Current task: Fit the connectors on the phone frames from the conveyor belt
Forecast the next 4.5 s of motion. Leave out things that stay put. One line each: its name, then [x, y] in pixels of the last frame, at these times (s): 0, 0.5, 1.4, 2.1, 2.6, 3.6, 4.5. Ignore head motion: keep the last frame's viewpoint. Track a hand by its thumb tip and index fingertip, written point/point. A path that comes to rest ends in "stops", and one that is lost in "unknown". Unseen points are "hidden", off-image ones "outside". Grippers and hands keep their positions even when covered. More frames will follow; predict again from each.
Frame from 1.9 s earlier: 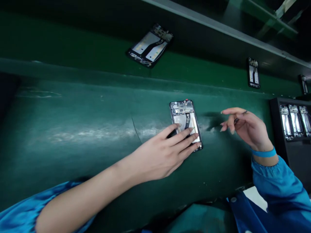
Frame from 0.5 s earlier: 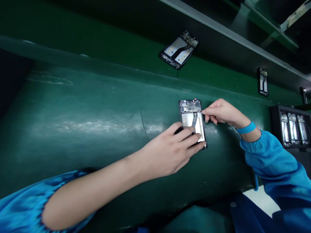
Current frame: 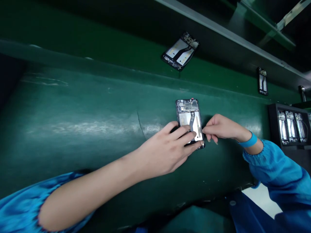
open phone frame with black flex cable: [190, 124] [189, 125] [246, 69] stops
open phone frame with black flex cable: [181, 51] [181, 51] [204, 53] [212, 135] [193, 142] [184, 145] [183, 144]
left hand: [190, 153]/[202, 144] [190, 153]/[200, 144] [197, 74]/[185, 43] [203, 142]/[208, 116] [193, 151]/[192, 124] [201, 139]/[196, 143] [199, 139]/[196, 144]
right hand: [203, 132]/[208, 141] [206, 143]/[209, 153] [213, 126]/[214, 138] [207, 136]/[214, 124] [205, 145]/[212, 140] [207, 142]/[211, 149] [206, 140]/[211, 147]

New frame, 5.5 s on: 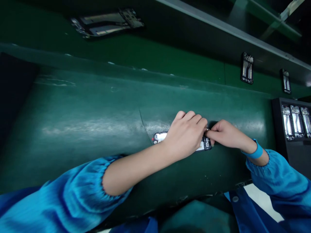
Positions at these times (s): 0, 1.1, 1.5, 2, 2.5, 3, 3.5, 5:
open phone frame with black flex cable: [183, 141] [182, 139] [182, 139] [182, 140] [179, 131] [192, 118] [188, 119] [190, 119]
thin dark pick tool: hidden [218, 130] [219, 130] [220, 130] [221, 152] hidden hidden hidden
left hand: [203, 127]/[202, 129] [203, 152]/[206, 133] [203, 153]/[206, 133] [201, 150]/[204, 133] [198, 157]/[202, 141] [188, 150]/[202, 139] [190, 151]/[203, 139] [190, 148]/[201, 139]
right hand: [208, 135]/[212, 144] [212, 127]/[216, 138] [213, 126]/[218, 138] [215, 125]/[219, 138] [219, 146]/[226, 160] [217, 109]/[218, 121] [203, 109]/[208, 117] [208, 139]/[212, 150]

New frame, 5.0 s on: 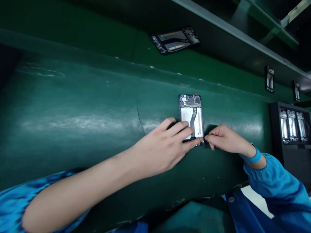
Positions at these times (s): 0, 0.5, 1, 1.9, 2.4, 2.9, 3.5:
open phone frame with black flex cable: [191, 120] [214, 82] [248, 71] stops
open phone frame with black flex cable: [175, 39] [175, 39] [190, 38] [209, 109] [204, 128] [187, 134] [190, 133]
left hand: [188, 149]/[200, 140] [210, 104]/[219, 102] [180, 59]/[169, 22] [206, 123]/[212, 98] [197, 122]/[202, 94] [185, 136]/[189, 108] [191, 135]/[194, 112]
right hand: [207, 140]/[210, 151] [213, 121]/[217, 136] [211, 125]/[214, 139] [211, 121]/[215, 119] unknown

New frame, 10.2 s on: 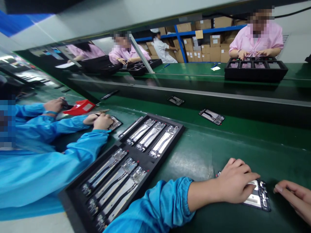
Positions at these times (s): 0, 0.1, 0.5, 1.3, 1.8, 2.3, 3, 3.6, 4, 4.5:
open phone frame with black flex cable: [244, 192] [244, 191] [243, 188] [238, 185] stops
left hand: [254, 187]/[260, 177] [254, 187]/[260, 177] [253, 186]/[260, 177] [256, 182]/[252, 184] [259, 183]/[253, 187] [258, 184]/[254, 188] [255, 182]/[253, 188] [258, 178]/[256, 181] [258, 203]/[262, 185] [258, 208]/[262, 186]

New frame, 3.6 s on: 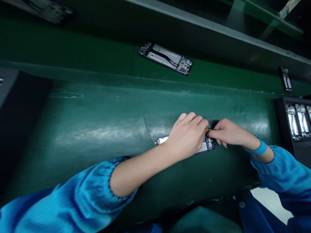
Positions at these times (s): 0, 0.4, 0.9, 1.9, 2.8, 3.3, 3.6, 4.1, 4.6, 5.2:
open phone frame with black flex cable: [185, 143] [185, 142] [185, 143] [185, 143] [190, 142] [191, 133] [194, 125] stops
thin dark pick tool: hidden hidden [223, 128] [216, 134] hidden hidden [241, 122] hidden hidden hidden
left hand: [205, 129]/[203, 132] [204, 150]/[207, 134] [204, 153]/[208, 134] [205, 153]/[207, 134] [211, 165]/[209, 134] [202, 158]/[206, 144] [197, 154]/[207, 143] [192, 156]/[206, 146] stops
right hand: [208, 135]/[218, 144] [224, 127]/[217, 128] [216, 127]/[220, 140] [209, 133]/[211, 138] [219, 137]/[219, 144] [227, 143]/[223, 151] [237, 115]/[232, 124] [204, 114]/[207, 122] [202, 114]/[206, 122] [209, 142]/[212, 153]

